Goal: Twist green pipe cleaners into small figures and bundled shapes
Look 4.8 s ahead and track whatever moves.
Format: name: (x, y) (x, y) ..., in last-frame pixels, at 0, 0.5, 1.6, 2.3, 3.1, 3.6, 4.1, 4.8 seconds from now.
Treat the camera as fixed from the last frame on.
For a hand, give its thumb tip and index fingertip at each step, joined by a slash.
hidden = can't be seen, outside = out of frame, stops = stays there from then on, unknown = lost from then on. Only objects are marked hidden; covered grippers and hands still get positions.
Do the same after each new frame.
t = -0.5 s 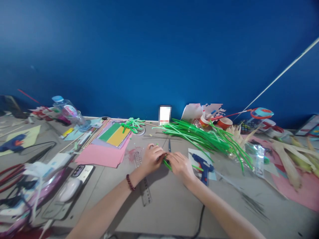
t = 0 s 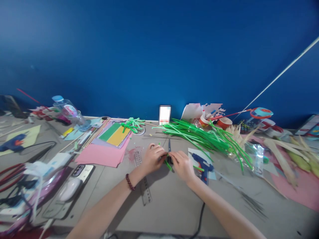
right hand: (173, 155)/(168, 156) (170, 153)/(169, 157) (168, 155)/(173, 158) (168, 159)/(165, 161) (173, 152)/(171, 155) (172, 152)/(172, 155) (169, 156)/(170, 162) (172, 155)/(168, 156)

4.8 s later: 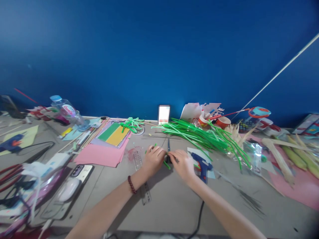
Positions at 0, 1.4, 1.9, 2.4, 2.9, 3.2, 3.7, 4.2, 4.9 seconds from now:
right hand: (171, 154)/(167, 155) (171, 156)/(169, 158) (173, 151)/(170, 154) (177, 154)/(171, 153) (169, 159)/(166, 160) (172, 157)/(166, 157) (172, 152)/(169, 154) (171, 151)/(170, 157) (171, 155)/(169, 158)

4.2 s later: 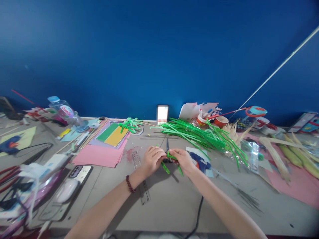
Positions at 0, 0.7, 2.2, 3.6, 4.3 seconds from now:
left hand: (166, 156)/(166, 157) (162, 152)/(163, 154) (162, 152)/(164, 152) (161, 151)/(164, 152) (164, 157)/(168, 157)

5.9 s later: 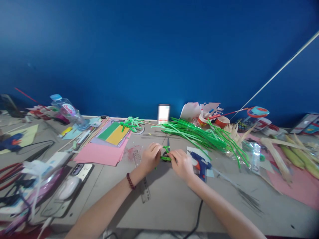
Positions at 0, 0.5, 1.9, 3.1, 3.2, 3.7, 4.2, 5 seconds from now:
green pipe cleaner figure: (165, 155) (168, 163) (168, 154) (168, 148) stops
left hand: (160, 150)/(163, 151) (169, 163)/(172, 162) (163, 153)/(165, 154) (163, 152)/(164, 148) (163, 151)/(163, 148) (166, 153)/(169, 149) (165, 150)/(166, 148) (165, 152)/(165, 151)
right hand: (171, 154)/(168, 158) (175, 147)/(173, 151) (171, 149)/(171, 153) (172, 150)/(170, 144) (172, 150)/(170, 144) (170, 150)/(168, 147) (173, 147)/(171, 142) (171, 149)/(171, 149)

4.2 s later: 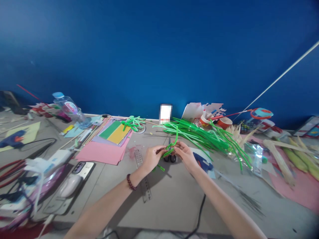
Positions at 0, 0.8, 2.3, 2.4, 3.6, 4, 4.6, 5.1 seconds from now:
right hand: (175, 147)/(173, 142) (173, 150)/(173, 149) (174, 149)/(172, 149) (175, 149)/(172, 149) (172, 151)/(172, 145) (173, 151)/(173, 147) (175, 147)/(176, 147) (172, 152)/(170, 153)

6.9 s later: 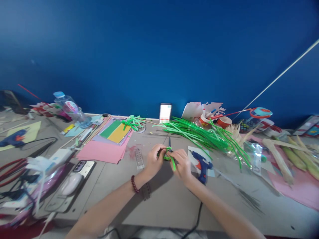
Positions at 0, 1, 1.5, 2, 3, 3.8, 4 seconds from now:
green pipe cleaner figure: (167, 154) (167, 153) (165, 149) (164, 145) (162, 146) (163, 144) (160, 146)
left hand: (165, 149)/(166, 151) (169, 153)/(169, 155) (171, 153)/(173, 156) (169, 148)/(167, 150) stops
right hand: (170, 158)/(166, 157) (172, 149)/(170, 151) (175, 150)/(171, 151) (170, 151)/(169, 152) (173, 153)/(170, 154) (170, 150)/(172, 153) (170, 152)/(170, 156)

